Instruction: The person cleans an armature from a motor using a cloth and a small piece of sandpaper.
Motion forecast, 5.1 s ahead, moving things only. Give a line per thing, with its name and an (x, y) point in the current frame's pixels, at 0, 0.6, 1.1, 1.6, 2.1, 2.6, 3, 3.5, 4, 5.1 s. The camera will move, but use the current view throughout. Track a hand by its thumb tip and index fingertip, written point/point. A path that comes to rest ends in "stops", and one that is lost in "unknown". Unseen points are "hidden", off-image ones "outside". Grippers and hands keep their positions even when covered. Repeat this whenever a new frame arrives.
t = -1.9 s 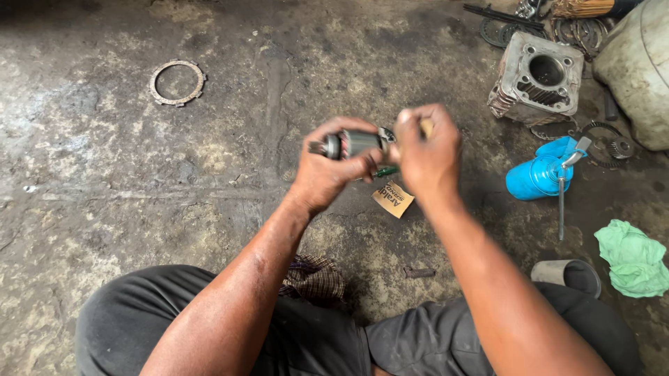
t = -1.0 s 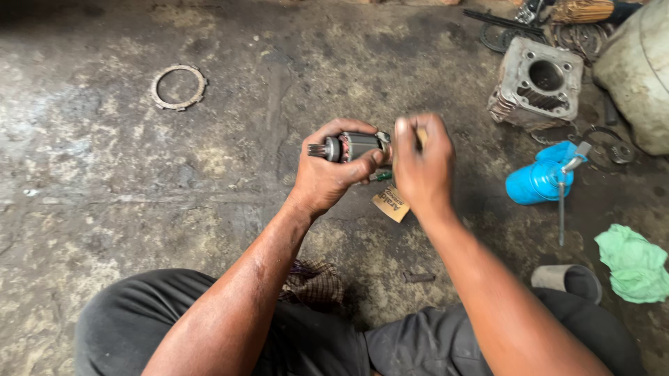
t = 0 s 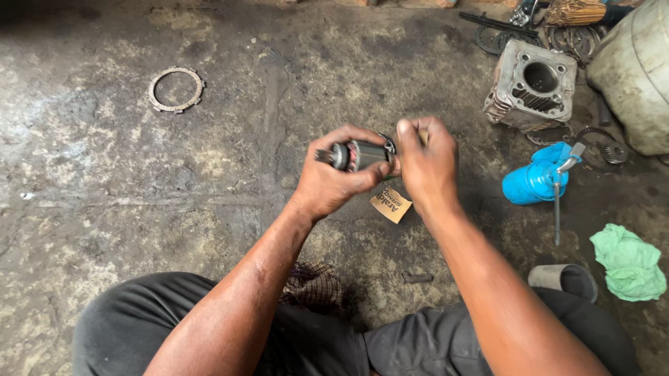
metal motor armature: (363, 156) (358, 150) (347, 146) (358, 150) (344, 142) (357, 148) (335, 144) (357, 151) (358, 150) (323, 154)
small red sandpaper piece with tan backing: (421, 138) (425, 133) (428, 158) (423, 147) (420, 160) (420, 135) (393, 166) (417, 148) (445, 144) (359, 189)
left hand: (383, 172)/(379, 147) (377, 160)/(372, 140) (368, 153)/(361, 131) (378, 155)/(371, 140) (367, 136)/(360, 125) (378, 150)/(372, 138) (344, 127)/(345, 123) (379, 155)/(369, 141) (381, 165)/(365, 135) (314, 130)/(321, 130)
right hand: (400, 127)/(401, 135) (404, 124)/(408, 134) (423, 135)/(424, 142) (409, 124)/(413, 132) (429, 137)/(428, 142) (414, 120)/(415, 127) (383, 152)/(394, 154) (397, 132)/(401, 135) (452, 123)/(454, 116) (340, 198)/(347, 176)

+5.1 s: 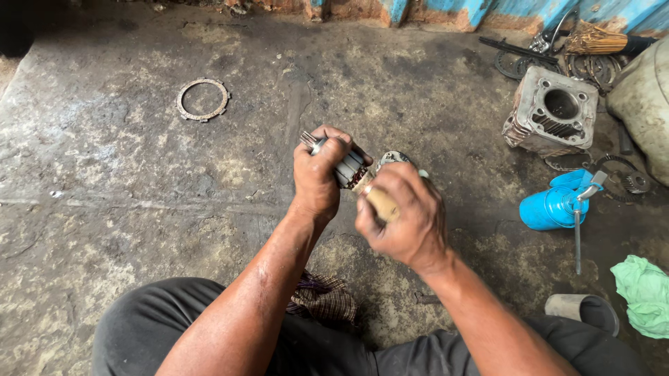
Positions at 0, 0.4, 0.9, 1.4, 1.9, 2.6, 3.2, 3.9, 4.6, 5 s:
small red sandpaper piece with tan backing: (382, 203) (391, 195) (392, 206) (387, 204) (390, 209) (385, 205) (386, 210) (396, 206) (380, 208) (386, 208)
left hand: (339, 143)/(345, 143) (349, 148)/(356, 145) (347, 143)/(354, 141) (335, 138)/(343, 136) (345, 145)/(352, 140) (332, 138)/(341, 136) (340, 140)/(347, 139) (352, 133)/(353, 120) (319, 110)/(328, 127) (325, 113)/(331, 130)
right hand: (362, 211)/(370, 189) (374, 187)/(384, 176) (391, 175)/(381, 190) (390, 172)/(374, 181) (394, 180)/(380, 178) (355, 200)/(380, 191) (385, 180)/(372, 187) (393, 174)/(395, 180) (355, 202)/(373, 188) (361, 199)/(380, 197)

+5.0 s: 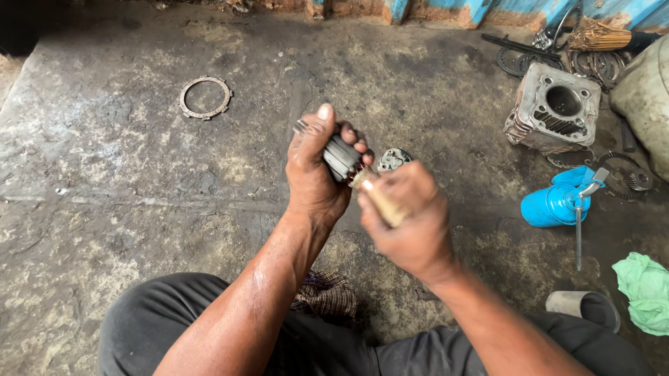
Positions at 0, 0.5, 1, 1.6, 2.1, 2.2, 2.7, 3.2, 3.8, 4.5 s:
metal motor armature: (340, 158) (339, 159) (360, 172) (362, 172) (379, 194) (374, 212) (375, 205) (366, 187) (363, 190) (365, 210)
left hand: (324, 110)/(330, 127) (325, 113)/(334, 130) (367, 133)/(361, 149) (351, 131)/(353, 146) (390, 150)/(386, 174) (390, 169)/(389, 198) (384, 166)/(389, 188) (357, 140)/(365, 158) (356, 140)/(359, 177) (364, 164)/(361, 198)
right hand: (360, 195)/(379, 193) (361, 199)/(375, 183) (363, 209)/(376, 204) (367, 201)/(377, 187) (366, 224)/(364, 225) (365, 266)/(367, 270) (366, 245)/(369, 250) (363, 204)/(365, 197) (363, 230)/(366, 235) (364, 280)/(367, 284)

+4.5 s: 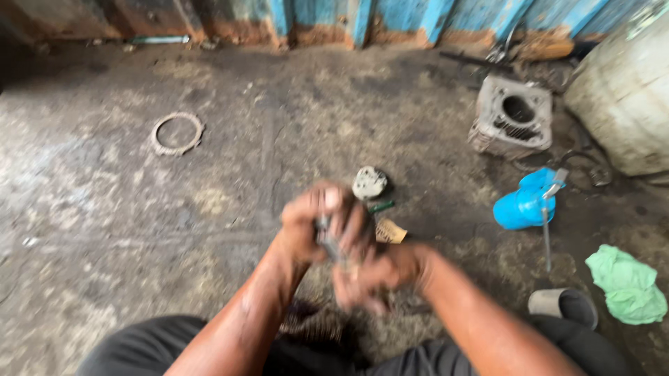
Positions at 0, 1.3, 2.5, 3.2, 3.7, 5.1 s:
metal motor armature: (332, 240) (342, 202) (292, 184) (339, 224) (308, 203) (304, 214)
purple striped cloth: (311, 322) (311, 322) (343, 253) (370, 261) (332, 208) (338, 311)
left hand: (327, 197)/(329, 229) (318, 163)/(335, 181) (253, 149)/(269, 160) (318, 190)/(337, 197) (282, 168)/(294, 170) (287, 173)/(299, 185)
right hand: (341, 308)/(346, 312) (351, 227)/(351, 210) (371, 211)/(364, 225) (370, 197)/(359, 209) (342, 228)/(348, 200) (352, 218)/(344, 219)

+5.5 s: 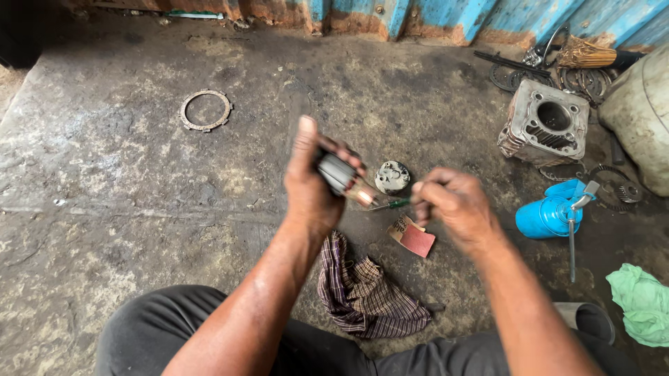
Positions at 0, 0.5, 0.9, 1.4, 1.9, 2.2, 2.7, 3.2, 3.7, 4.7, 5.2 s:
metal motor armature: (339, 174) (320, 167) (333, 171) (325, 171) (324, 165) (326, 163) (325, 168) (325, 170) (329, 175) stops
small red sandpaper piece with tan backing: (417, 241) (418, 242) (381, 188) (375, 198) (359, 201) (360, 198) (363, 200) (380, 198) (375, 203) (372, 217) (374, 217)
left hand: (301, 123)/(329, 148) (278, 117)/(309, 139) (300, 119)/(327, 143) (289, 119)/(314, 142) (281, 114)/(313, 140) (286, 109)/(316, 139) (286, 117)/(317, 145) (285, 116)/(317, 144) (295, 121)/(324, 148) (298, 126)/(325, 148) (299, 128)/(324, 149)
right hand: (413, 188)/(417, 194) (420, 246)/(430, 222) (401, 188)/(396, 179) (391, 193)/(379, 184) (391, 201)/(373, 187) (382, 199)/(364, 181) (384, 201)/(365, 183) (398, 209)/(376, 193) (405, 190)/(367, 183) (367, 196)/(366, 195) (374, 192)/(363, 199)

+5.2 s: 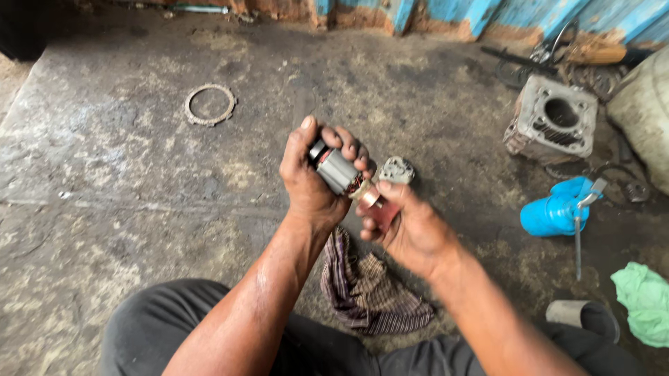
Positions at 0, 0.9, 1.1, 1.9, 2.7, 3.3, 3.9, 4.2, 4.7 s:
small red sandpaper piece with tan backing: (380, 212) (385, 214) (385, 216) (386, 214) (395, 212) (388, 212) (384, 213) (382, 204) (386, 215)
left hand: (305, 121)/(331, 143) (308, 122)/(333, 141) (303, 121)/(326, 139) (310, 124)/(334, 143) (323, 112)/(344, 139) (305, 114)/(331, 139) (314, 117)/(336, 142) (303, 113)/(326, 137) (313, 107)/(339, 136)
right hand: (381, 186)/(369, 194) (386, 184)/(374, 188) (364, 205)/(381, 195) (367, 205)/(386, 194) (393, 183)/(388, 191) (368, 201)/(393, 190) (381, 189)/(384, 192) (359, 199)/(381, 189) (372, 198)/(391, 188)

